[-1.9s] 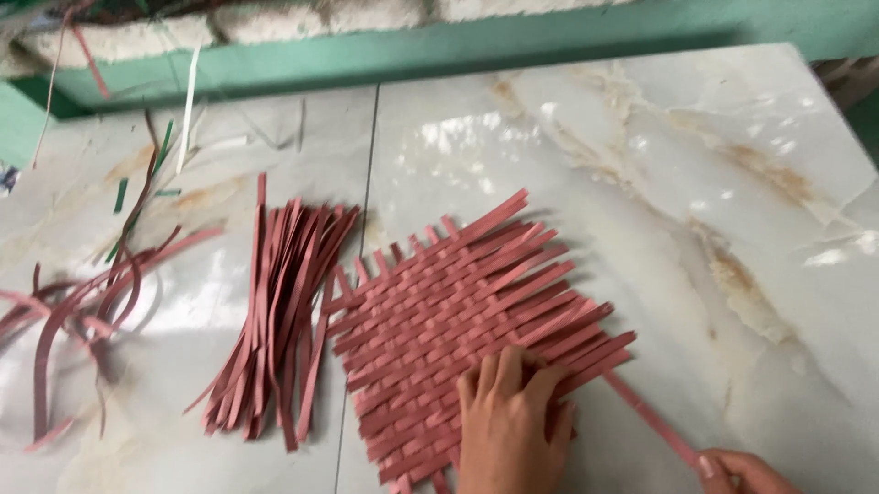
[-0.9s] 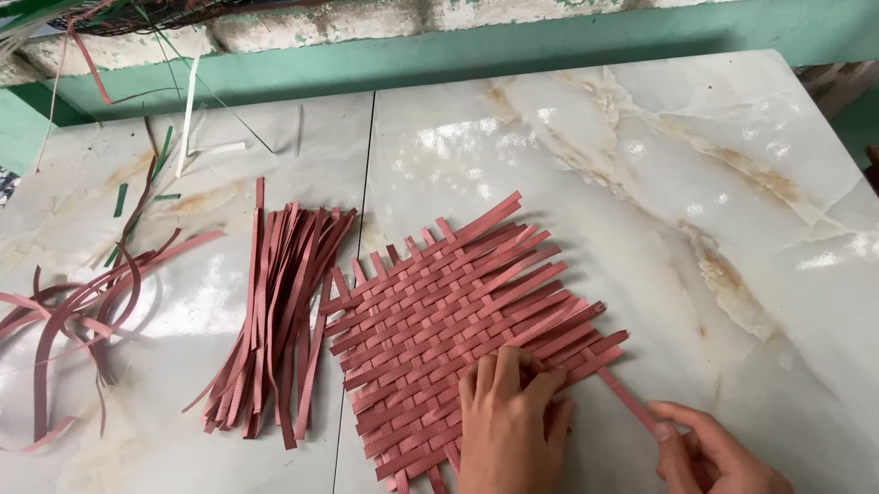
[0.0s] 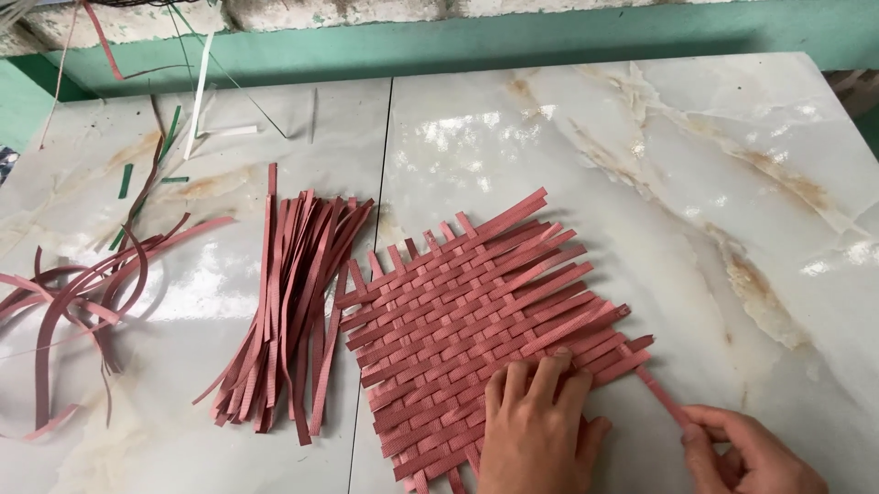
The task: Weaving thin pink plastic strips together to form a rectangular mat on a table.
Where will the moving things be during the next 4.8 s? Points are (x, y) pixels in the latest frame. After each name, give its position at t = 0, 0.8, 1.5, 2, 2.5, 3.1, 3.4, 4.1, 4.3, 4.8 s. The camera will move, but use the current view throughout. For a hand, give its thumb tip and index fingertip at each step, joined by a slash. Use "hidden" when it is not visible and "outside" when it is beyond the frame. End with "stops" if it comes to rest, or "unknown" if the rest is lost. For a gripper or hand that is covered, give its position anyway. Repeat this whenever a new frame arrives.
single pink plastic strip: (659, 394) (658, 380) (645, 390) (629, 394) (631, 398) (636, 398) (634, 398) (628, 399) stops
left hand: (605, 428)/(586, 378) (604, 432)/(585, 380) (609, 429)/(579, 351) (607, 434)/(584, 356) (567, 348)/(573, 355) (556, 369)/(566, 337) (547, 378)/(572, 346) (565, 357)/(579, 343) (568, 357)/(580, 342) (560, 359)/(581, 334)
right hand: (695, 428)/(683, 409) (681, 407)/(675, 401) (674, 418)/(659, 411) (652, 416)/(638, 410) (654, 421)/(639, 415) (659, 419)/(646, 411) (656, 423)/(646, 424) (652, 432)/(639, 401) (657, 431)/(636, 397) (647, 421)/(637, 407)

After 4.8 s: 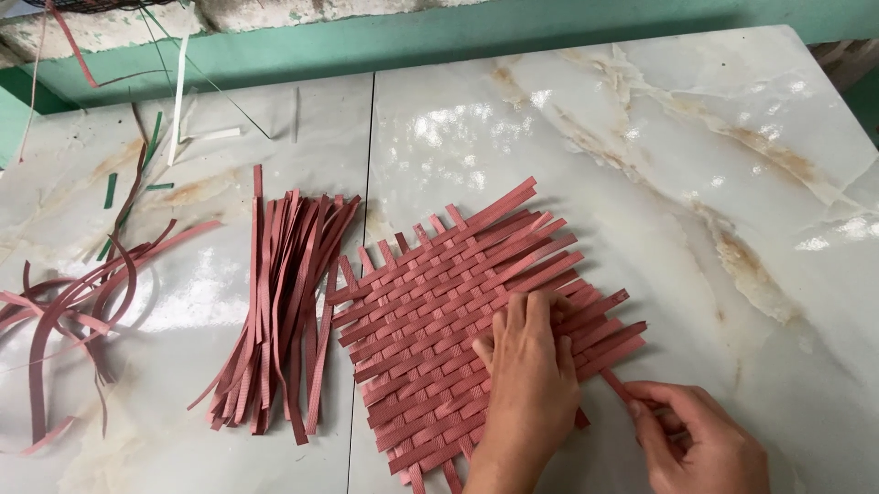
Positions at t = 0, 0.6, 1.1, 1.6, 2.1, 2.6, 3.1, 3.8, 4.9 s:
left hand: (549, 347)/(568, 320) (536, 320)/(544, 315) (533, 325)/(549, 314) (535, 322)/(549, 318) (540, 321)/(552, 317) (527, 339)/(566, 314) (533, 363)/(568, 323) (534, 364)/(559, 317) (542, 327)/(559, 313)
right hand: (637, 403)/(627, 391) (647, 420)/(637, 402) (643, 416)/(637, 403) (643, 421)/(632, 407) (651, 432)/(642, 428) (629, 402)/(618, 386) (641, 387)/(625, 371) (617, 384)/(617, 384) (628, 413)/(647, 366)

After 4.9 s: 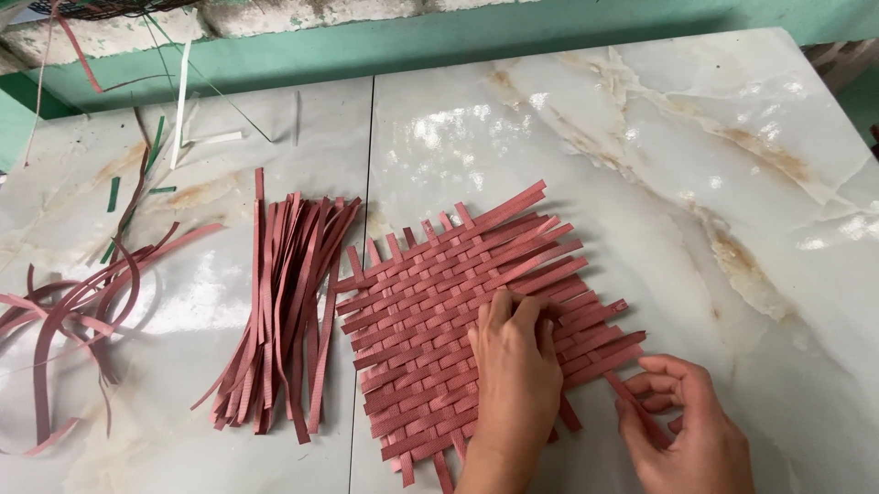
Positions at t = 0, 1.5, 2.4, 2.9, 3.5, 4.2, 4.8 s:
single pink plastic strip: (615, 383) (609, 390) (609, 384) (593, 391) (599, 389) (612, 364) (611, 366)
left hand: (539, 326)/(556, 312) (530, 325)/(547, 314) (537, 326)/(547, 307) (539, 331)/(538, 317) (544, 327)/(527, 294) (518, 291)/(533, 283) (525, 317)/(538, 275)
right hand: (624, 410)/(643, 364) (593, 294)/(610, 274) (645, 425)/(629, 397) (622, 430)/(609, 398) (630, 430)/(617, 396) (637, 392)/(629, 375) (647, 395)/(626, 372)

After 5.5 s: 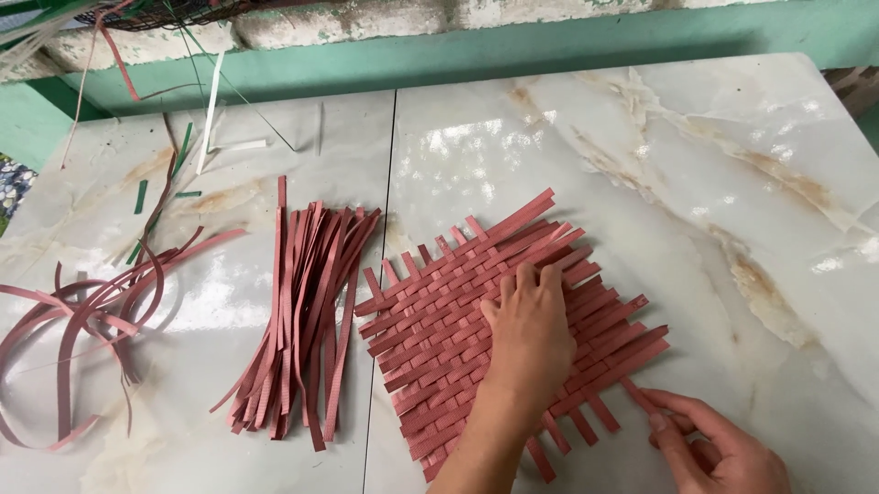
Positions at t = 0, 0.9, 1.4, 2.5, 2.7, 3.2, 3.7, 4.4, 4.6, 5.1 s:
left hand: (539, 332)/(557, 297) (538, 339)/(556, 301) (542, 312)/(557, 291) (546, 312)/(567, 271) (545, 312)/(565, 265) (527, 285)/(548, 277) (523, 283)/(548, 279) (514, 303)/(576, 254) (528, 296)/(582, 250) (551, 270)/(577, 267)

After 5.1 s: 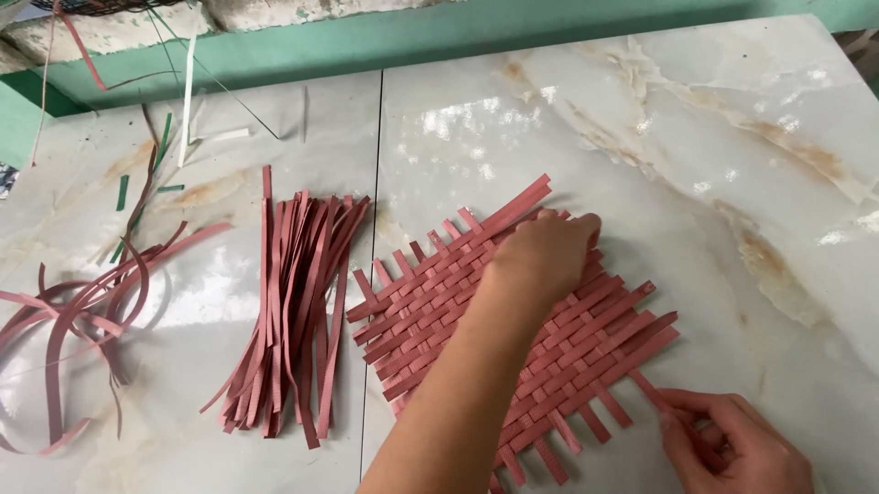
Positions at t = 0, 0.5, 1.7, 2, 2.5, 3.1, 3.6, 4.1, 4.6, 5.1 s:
left hand: (552, 256)/(580, 252) (566, 266)/(603, 235) (536, 256)/(551, 267) (523, 278)/(557, 268) (551, 279)/(553, 270) (554, 281)/(553, 271) (551, 283)/(567, 262) (557, 284)/(565, 258) (555, 292)/(563, 242) (538, 251)/(546, 237)
right hand: (666, 418)/(660, 401) (667, 416)/(660, 399) (665, 417)/(660, 400) (666, 417)/(659, 401) (672, 416)/(667, 399) (681, 423)/(679, 409) (676, 441)/(674, 429) (674, 434)/(674, 421) (670, 420)/(664, 407) (679, 439)/(671, 405)

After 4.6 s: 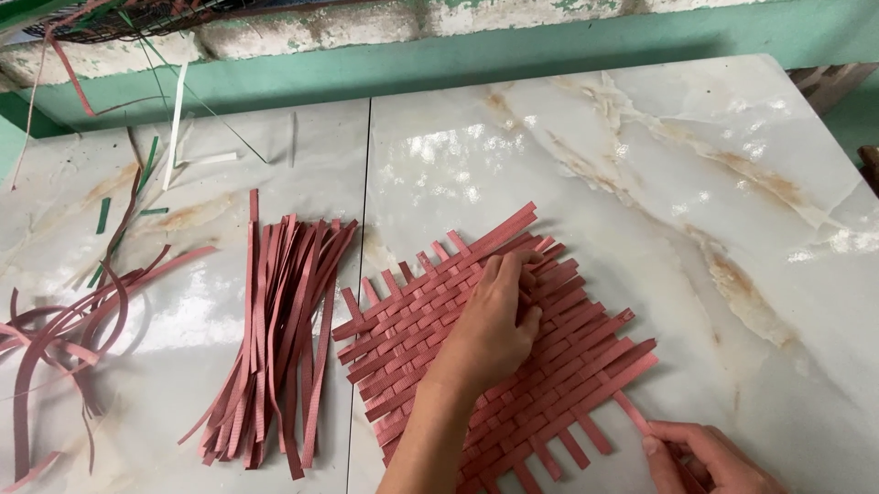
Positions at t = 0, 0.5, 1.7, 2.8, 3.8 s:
left hand: (533, 314)/(540, 265) (516, 275)/(523, 261) (525, 264)/(554, 259) (518, 295)/(543, 266) (519, 301)/(540, 247)
right hand: (648, 439)/(642, 426) (657, 458)/(648, 424) (663, 450)/(655, 420) (662, 446)/(653, 415) (655, 419)/(636, 386)

